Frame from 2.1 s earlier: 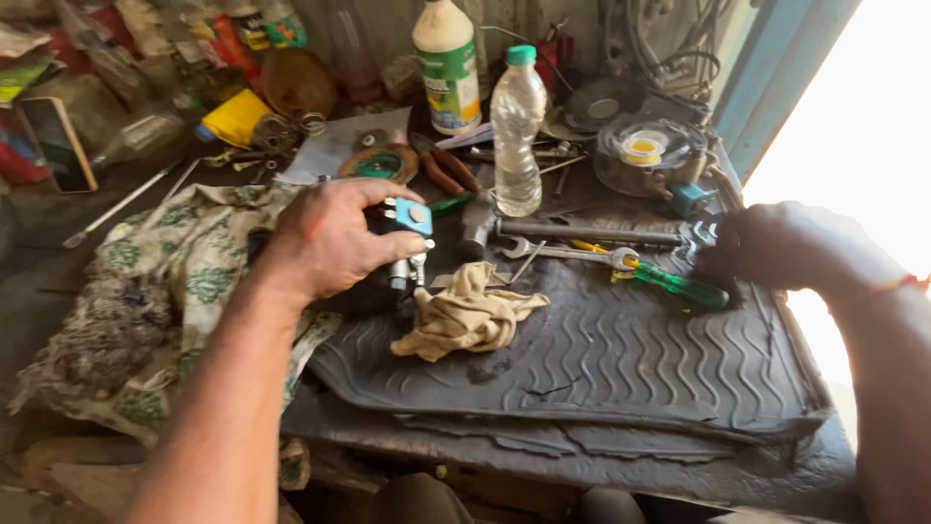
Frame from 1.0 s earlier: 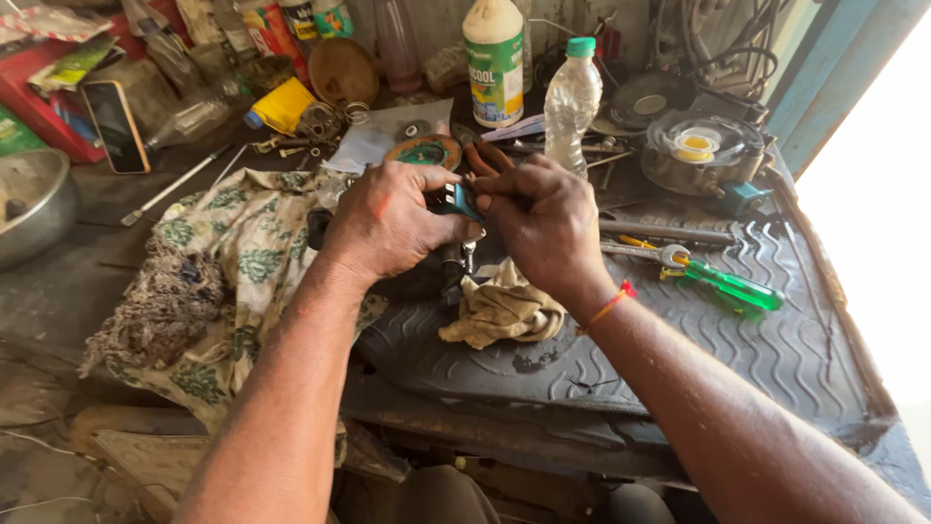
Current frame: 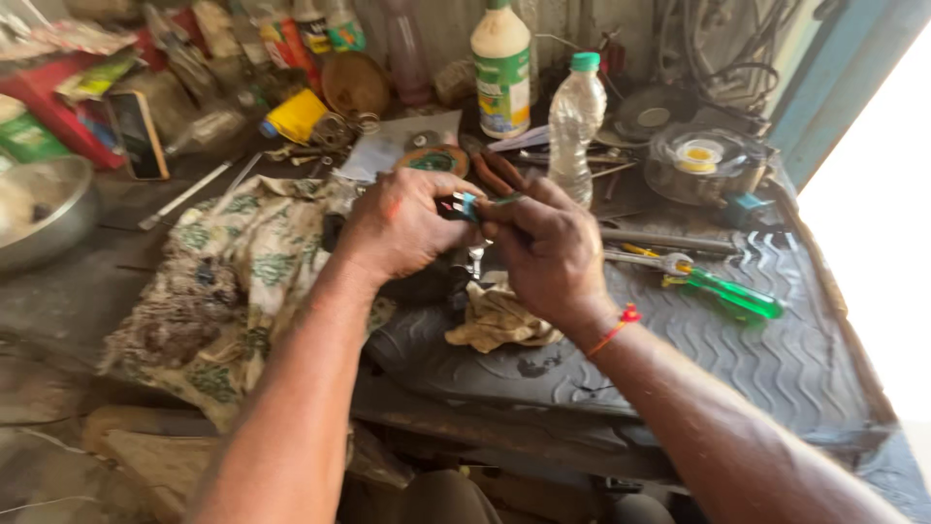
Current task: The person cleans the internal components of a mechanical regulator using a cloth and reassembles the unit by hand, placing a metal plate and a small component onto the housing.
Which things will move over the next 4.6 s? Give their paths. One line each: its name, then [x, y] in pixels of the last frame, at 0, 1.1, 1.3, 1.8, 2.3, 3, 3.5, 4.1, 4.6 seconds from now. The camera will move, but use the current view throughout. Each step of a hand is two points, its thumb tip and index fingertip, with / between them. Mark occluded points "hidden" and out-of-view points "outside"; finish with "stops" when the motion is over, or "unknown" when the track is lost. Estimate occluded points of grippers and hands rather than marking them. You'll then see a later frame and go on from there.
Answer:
brown sandpaper strip: [484, 208] [447, 170] hidden hidden hidden hidden hidden [543, 217] [520, 247]
left hand: [486, 233]/[477, 195] [471, 219]/[464, 198] [471, 220]/[459, 195] [467, 217]/[456, 198] [463, 218]/[451, 200] [455, 216]/[446, 195] [459, 219]/[457, 198] [460, 225]/[457, 197] [481, 234]/[461, 197]
right hand: [482, 205]/[481, 185] [464, 181]/[478, 179] [458, 185]/[465, 172] [459, 186]/[472, 171] [450, 179]/[454, 164] [454, 184]/[458, 173] [450, 174]/[458, 169] [542, 189]/[530, 189] [521, 226]/[511, 223]

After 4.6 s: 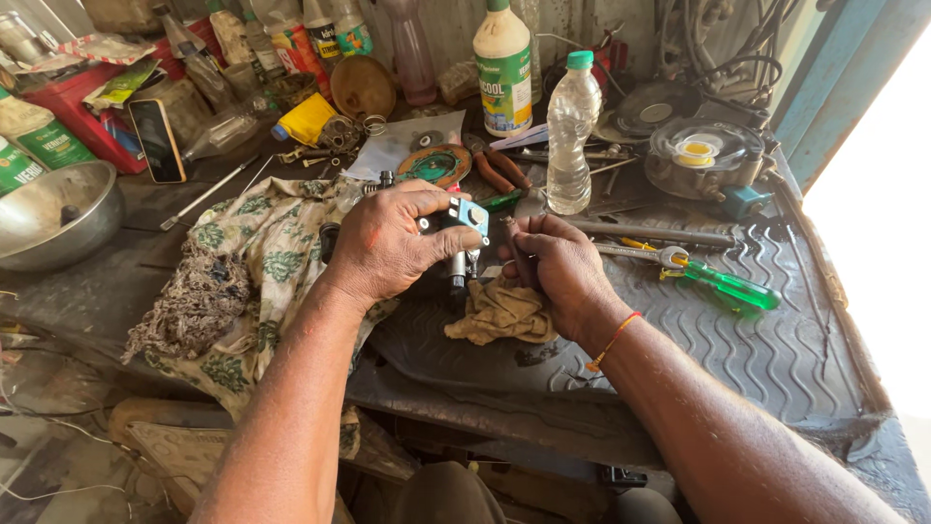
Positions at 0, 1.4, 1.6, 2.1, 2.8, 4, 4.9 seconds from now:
metal regulator with blue solenoid: [451, 256] [455, 205] [465, 210] [478, 209] stops
brown sandpaper strip: [521, 255] hidden hidden hidden [509, 179] [490, 206] [481, 208]
left hand: [479, 241]/[462, 207] [484, 238]/[468, 196] [474, 209]/[478, 185] [517, 267]/[491, 203] [512, 226]/[481, 200] [509, 227]/[479, 209] [504, 229]/[481, 208]
right hand: [522, 234]/[512, 232] [495, 232]/[484, 234] [496, 234]/[483, 234] [502, 229]/[492, 220] [530, 191]/[525, 181] [496, 212]/[492, 201] [492, 216]/[478, 204]

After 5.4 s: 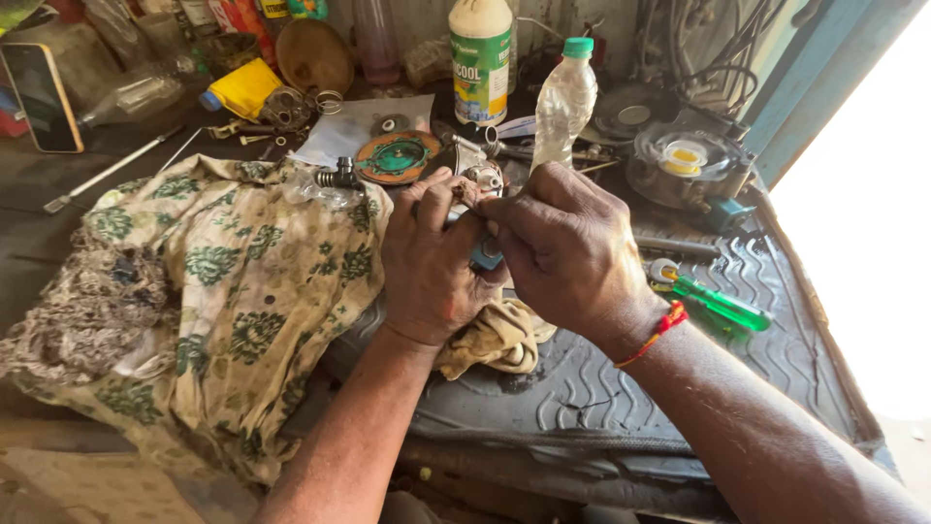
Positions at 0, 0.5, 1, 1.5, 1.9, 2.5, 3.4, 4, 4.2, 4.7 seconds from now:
brown sandpaper strip: [537, 219] [565, 226] [519, 242] [514, 239] [512, 240] [514, 248] [527, 256] [534, 242] [537, 237] [539, 253]
left hand: [510, 243]/[489, 210] [498, 234]/[479, 203] [531, 275]/[470, 198] [530, 277]/[468, 168] [526, 279]/[473, 155] [526, 281]/[478, 160] [519, 256]/[494, 179] [509, 250]/[494, 179] [512, 250]/[495, 180] [517, 250]/[493, 180]
right hand: [509, 226]/[495, 208] [570, 223]/[564, 215] [526, 230]/[502, 212] [521, 221]/[496, 211] [518, 218]/[496, 216] [519, 224]/[498, 222] [541, 234]/[530, 229] [542, 255]/[523, 220] [541, 248]/[535, 214] [542, 235]/[528, 210]

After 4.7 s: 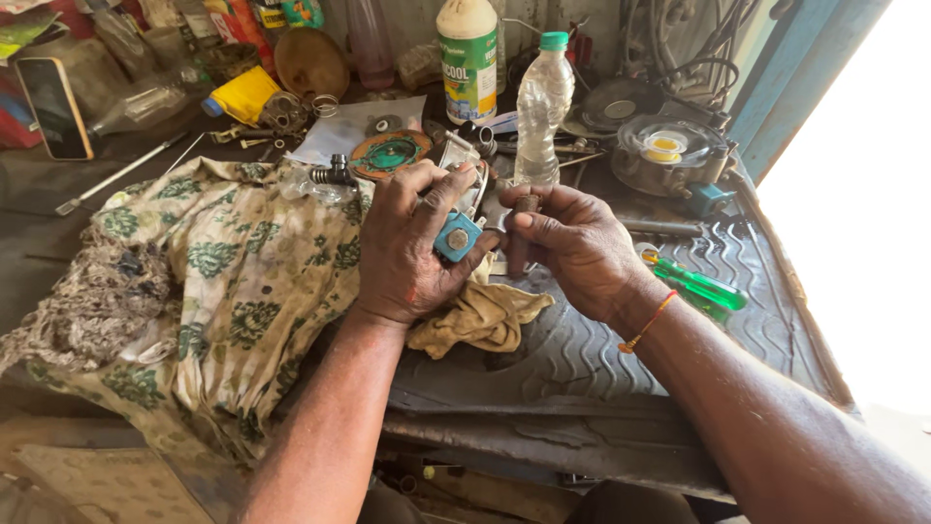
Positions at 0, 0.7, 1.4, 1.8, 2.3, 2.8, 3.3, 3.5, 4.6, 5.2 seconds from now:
brown sandpaper strip: [521, 237] [529, 231] [518, 235] [509, 234] [504, 228] [515, 203] [471, 197] [453, 204] [452, 195] [474, 200]
left hand: [497, 233]/[470, 165] [500, 236]/[473, 167] [503, 245]/[470, 168] [511, 264]/[471, 173] [507, 250]/[471, 169] [509, 250]/[454, 189] [500, 247]/[462, 202] [487, 232]/[459, 206] [480, 236]/[468, 198] [493, 241]/[467, 204]
right hand: [521, 220]/[509, 197] [545, 203]/[498, 205] [520, 223]/[517, 209] [507, 231]/[519, 219] [512, 223]/[512, 215] [528, 202]/[517, 203] [483, 206]/[487, 193] [471, 217]/[472, 203] [475, 213]/[474, 203] [482, 226]/[481, 217]

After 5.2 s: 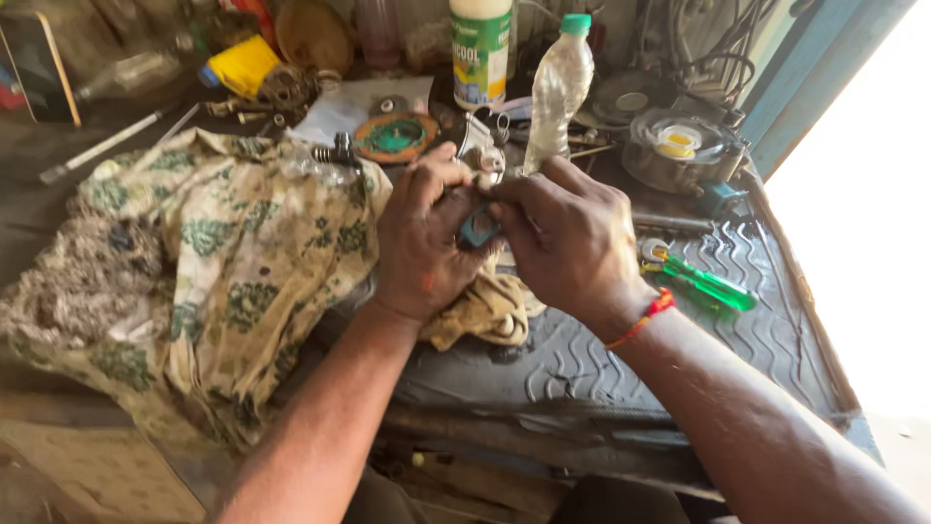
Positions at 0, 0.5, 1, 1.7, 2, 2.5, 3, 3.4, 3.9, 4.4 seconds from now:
beige wiping rag: [483, 310] [483, 310] [483, 310] [483, 310] [483, 310] [483, 310] [466, 327] [523, 241] [511, 252] [473, 182]
brown sandpaper strip: [492, 189] [491, 188] [490, 188] [490, 197] [507, 207] [531, 220] [564, 234] [590, 245] [622, 259] [622, 259]
left hand: [504, 233]/[480, 194] [496, 221]/[478, 181] [509, 225]/[479, 194] [510, 236]/[483, 199] [495, 230]/[480, 199] [501, 216]/[476, 177] [502, 230]/[488, 192] [494, 218]/[457, 162] [487, 209]/[452, 138] [478, 207]/[438, 140]
right hand: [497, 217]/[497, 207] [503, 219]/[501, 208] [510, 203]/[513, 189] [494, 198]/[505, 191] [491, 199]/[493, 188] [541, 232]/[548, 226] [496, 328]/[490, 289] [496, 205]/[518, 176] [487, 209]/[502, 213] [483, 271]/[459, 216]

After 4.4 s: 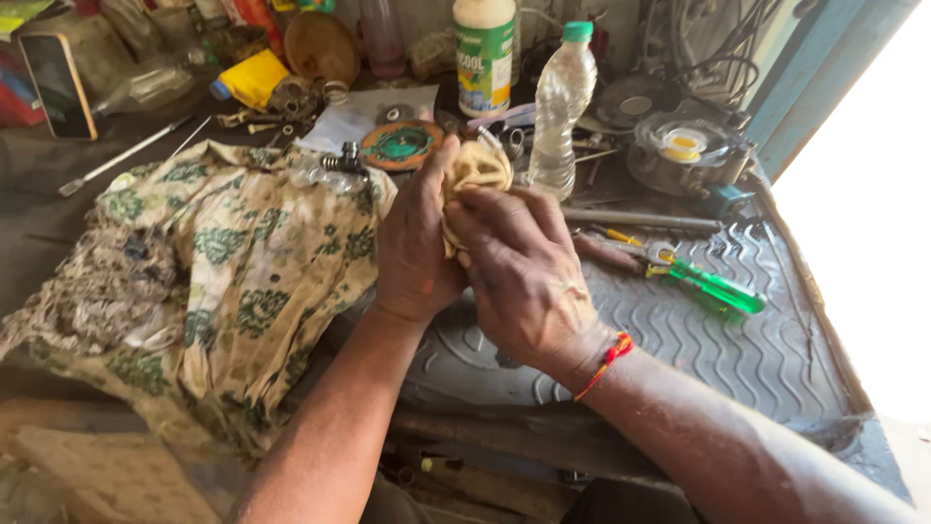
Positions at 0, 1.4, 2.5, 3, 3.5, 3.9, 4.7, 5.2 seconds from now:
metal regulator with blue solenoid: [463, 211] [469, 208] [489, 203] [472, 195] [481, 189] [475, 191] [468, 184] [486, 195]
beige wiping rag: [477, 186] [513, 189] [528, 222] [520, 230] [524, 229] [517, 272] [543, 256] [639, 199]
left hand: [482, 211]/[442, 146] [517, 253]/[475, 139] [498, 248]/[503, 164] [497, 204]/[474, 160] [479, 183]/[473, 167] [496, 211]/[479, 175] [493, 222]/[479, 182] [495, 212]/[472, 179]
right hand: [487, 274]/[463, 220] [489, 240]/[506, 218] [500, 230]/[524, 188] [504, 246]/[509, 187] [504, 232]/[539, 216] [507, 224]/[546, 229] [513, 241]/[527, 234] [724, 117]/[707, 125]

